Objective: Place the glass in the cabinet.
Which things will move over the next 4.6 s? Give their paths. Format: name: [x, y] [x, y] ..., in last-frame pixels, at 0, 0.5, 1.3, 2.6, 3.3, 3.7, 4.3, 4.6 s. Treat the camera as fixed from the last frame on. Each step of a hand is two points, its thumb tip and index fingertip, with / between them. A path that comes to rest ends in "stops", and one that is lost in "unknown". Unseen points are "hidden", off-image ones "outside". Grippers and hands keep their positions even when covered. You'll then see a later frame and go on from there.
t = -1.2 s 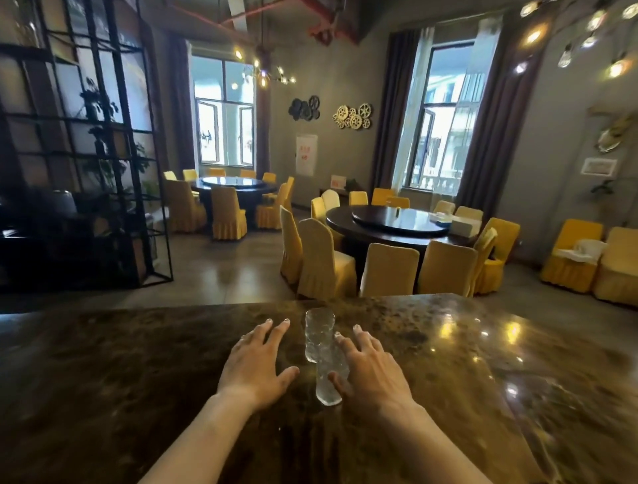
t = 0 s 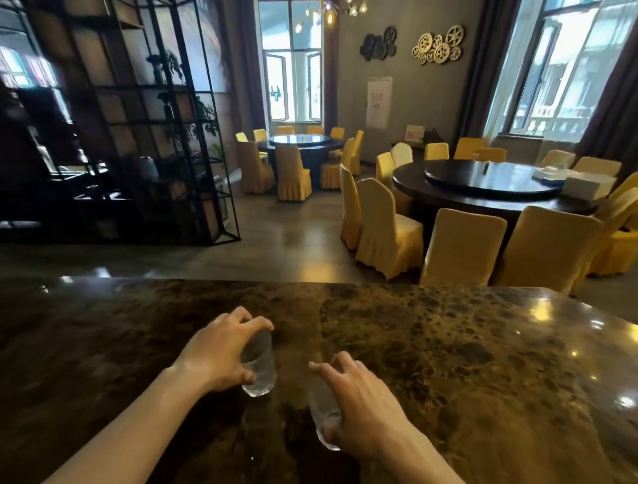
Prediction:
clear drinking glass: [257, 363] outside outside outside outside outside outside outside
clear drinking glass: [327, 411] outside outside outside outside outside outside outside
left hand: [261, 376]/[277, 323] outside outside outside outside outside outside outside
right hand: [319, 423]/[307, 355] outside outside outside outside outside outside outside

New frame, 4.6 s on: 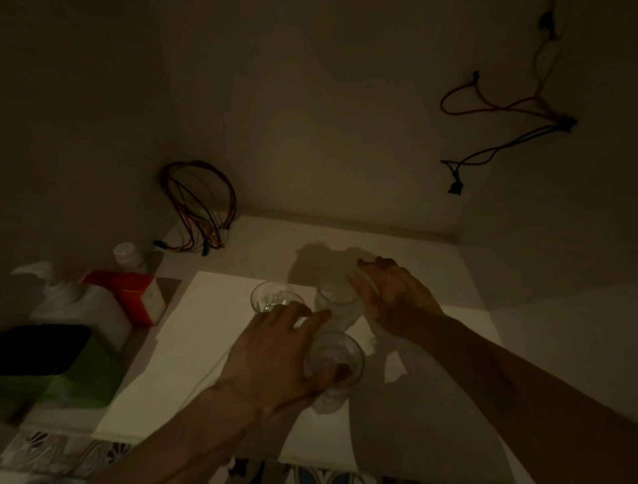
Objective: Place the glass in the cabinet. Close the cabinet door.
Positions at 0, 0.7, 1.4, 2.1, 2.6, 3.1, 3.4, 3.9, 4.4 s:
white cabinet door with black handle: outside outside outside outside outside outside outside [70, 331] [86, 308]
left hand: [346, 368]/[330, 304] [327, 300]/[302, 265] unknown
right hand: [357, 279]/[359, 262] [373, 300]/[384, 294] unknown

